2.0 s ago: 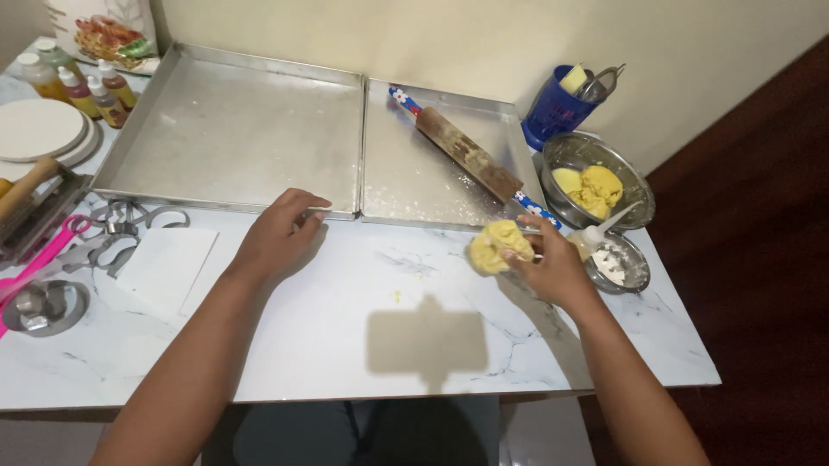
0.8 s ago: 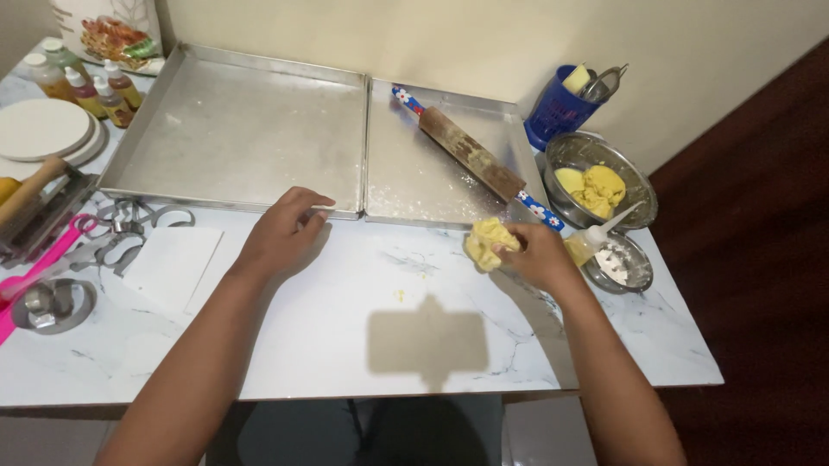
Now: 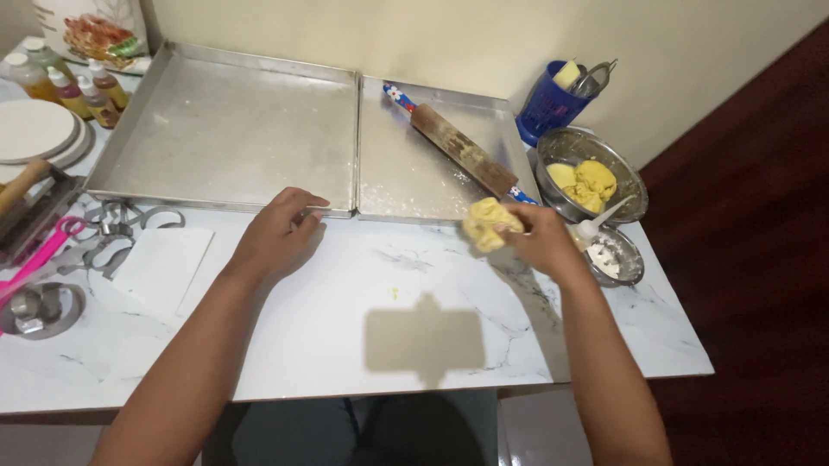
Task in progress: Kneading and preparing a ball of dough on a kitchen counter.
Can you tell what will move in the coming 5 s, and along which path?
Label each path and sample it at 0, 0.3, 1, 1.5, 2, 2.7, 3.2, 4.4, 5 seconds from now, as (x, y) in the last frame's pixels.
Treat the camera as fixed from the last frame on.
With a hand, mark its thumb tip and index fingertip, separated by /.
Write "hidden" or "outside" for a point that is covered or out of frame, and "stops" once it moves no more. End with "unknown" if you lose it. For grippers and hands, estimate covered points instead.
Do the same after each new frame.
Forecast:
yellow dough ball: (488, 224) (496, 241) (375, 257) (407, 289) (408, 287) (392, 283) (382, 265) (390, 261) (382, 265)
right hand: (497, 229)/(496, 211) (501, 247)/(506, 226) (386, 263)/(372, 245) (431, 288)/(409, 268) (432, 309)/(403, 250) (417, 285)/(397, 262) (408, 263)/(393, 253) (416, 275)/(382, 232) (407, 271)/(392, 249)

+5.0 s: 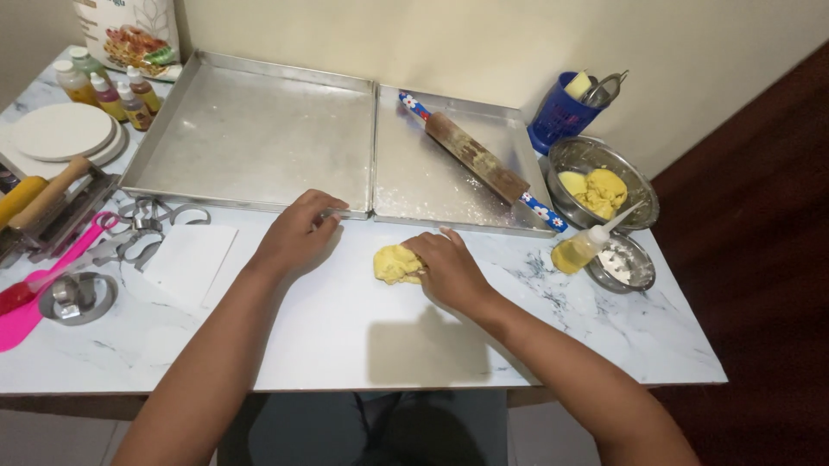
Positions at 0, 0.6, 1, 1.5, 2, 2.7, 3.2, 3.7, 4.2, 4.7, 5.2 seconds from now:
right hand: (420, 270)/(406, 248) (422, 263)/(408, 256) (431, 283)/(410, 250) (400, 275)/(381, 269) (415, 269)/(396, 240) (415, 258)/(405, 249) (417, 262)/(404, 248) (422, 260)/(407, 246) (429, 265)/(396, 239) (420, 277)/(396, 253) (415, 266)/(396, 251)

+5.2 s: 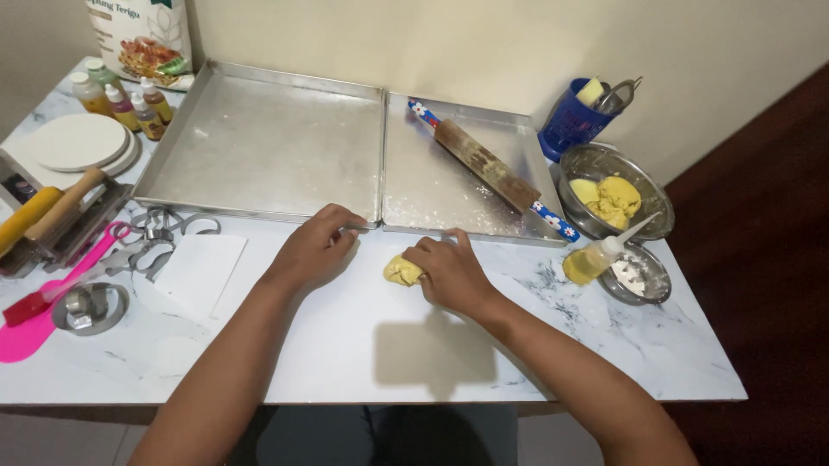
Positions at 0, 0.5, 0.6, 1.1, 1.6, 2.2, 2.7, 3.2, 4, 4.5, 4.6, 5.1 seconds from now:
yellow dough ball: (403, 271) (408, 270) (411, 270) (397, 276) (396, 267) (397, 281) (382, 275) (402, 281) (376, 276) (369, 269) (369, 270) (397, 282)
right hand: (424, 274)/(405, 259) (430, 284)/(403, 261) (437, 284)/(410, 243) (409, 284)/(398, 279) (392, 269)/(377, 241) (404, 278)/(390, 262) (392, 268)/(385, 261) (412, 290)/(389, 253) (393, 272)/(377, 266) (385, 273)/(378, 264) (387, 274)/(377, 258) (413, 289)/(386, 250)

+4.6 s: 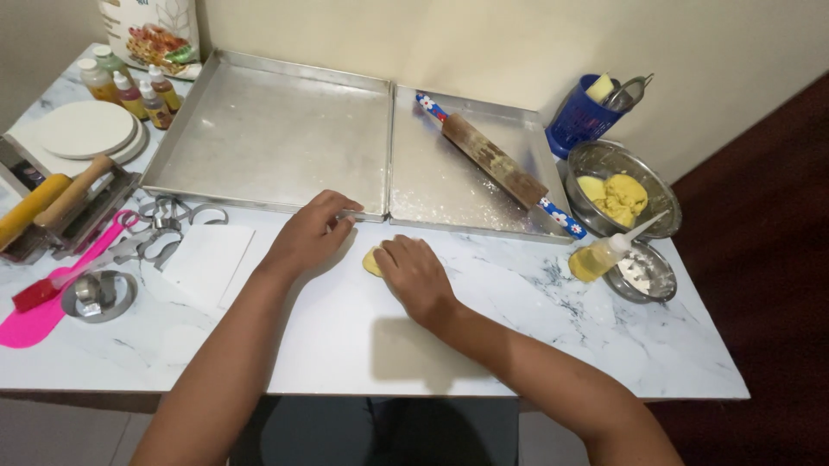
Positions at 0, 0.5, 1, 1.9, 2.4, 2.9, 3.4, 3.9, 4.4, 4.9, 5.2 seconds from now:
yellow dough ball: (373, 263) (401, 275) (383, 276) (397, 273) stops
white plastic dough scraper: (209, 263) (209, 263) (209, 263) (209, 263) (209, 263) (209, 263) (218, 258) (232, 240) (278, 230) (346, 242) (375, 243)
left hand: (349, 220)/(359, 211) (351, 222)/(360, 210) (350, 218)/(358, 211) (354, 225)/(364, 215) (360, 226)/(368, 216) (294, 206)/(290, 202) (223, 282)/(170, 236) (236, 270)/(197, 228) (266, 233)/(255, 241) (331, 240)/(317, 238) (348, 248)/(337, 243)
right hand: (391, 267)/(381, 251) (416, 282)/(390, 243) (402, 275)/(388, 263) (414, 286)/(408, 247) (411, 296)/(417, 265) (413, 296)/(420, 252) (413, 291)/(412, 251) (413, 291)/(414, 252) (418, 300)/(411, 254) (419, 295)/(418, 245) (421, 288)/(416, 253)

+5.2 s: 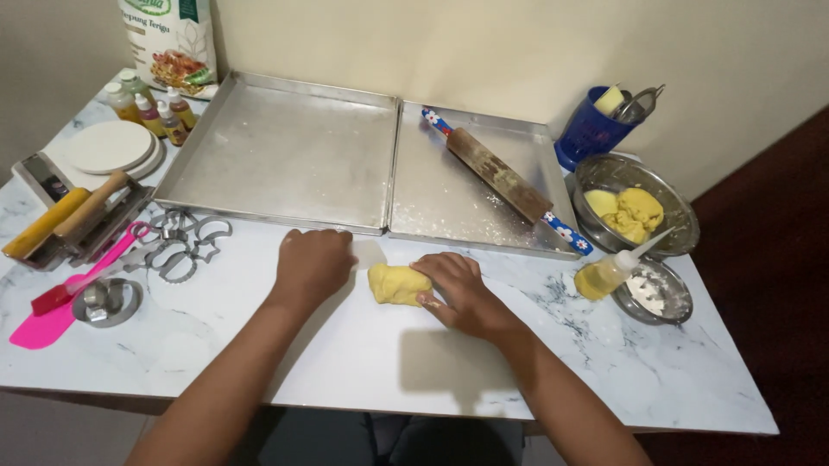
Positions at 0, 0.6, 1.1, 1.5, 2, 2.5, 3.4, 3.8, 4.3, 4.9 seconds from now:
yellow dough ball: (398, 285) (399, 284) (416, 284) (374, 272) (379, 271) (381, 272) (380, 272) (433, 290) (434, 288) (382, 274)
white plastic dough scraper: (363, 255) (393, 233) hidden hidden hidden hidden hidden hidden hidden hidden
left hand: (348, 260)/(338, 255) (382, 233)/(368, 229) (402, 267)/(401, 239) (419, 254)/(410, 230) (432, 255)/(418, 230) (429, 246)/(426, 243) (423, 251)/(421, 237) (419, 268)/(418, 255) (424, 257)/(421, 248) (431, 265)/(428, 257)

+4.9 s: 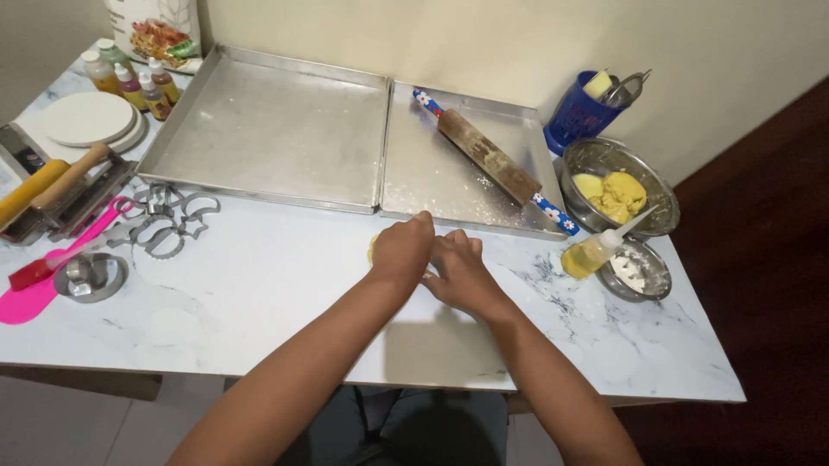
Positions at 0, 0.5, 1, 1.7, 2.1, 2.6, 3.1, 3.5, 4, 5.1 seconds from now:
yellow dough ball: (372, 250) (372, 243) (376, 244) (424, 259) (423, 261) (372, 243) stops
left hand: (420, 242)/(417, 235) (407, 246)/(406, 240) (422, 226)/(417, 224) (408, 236)/(406, 230) (411, 251)/(406, 234) (413, 228)/(411, 222) (410, 236)/(408, 228) (410, 246)/(407, 238) (416, 240)/(411, 233) (418, 220)/(413, 217)

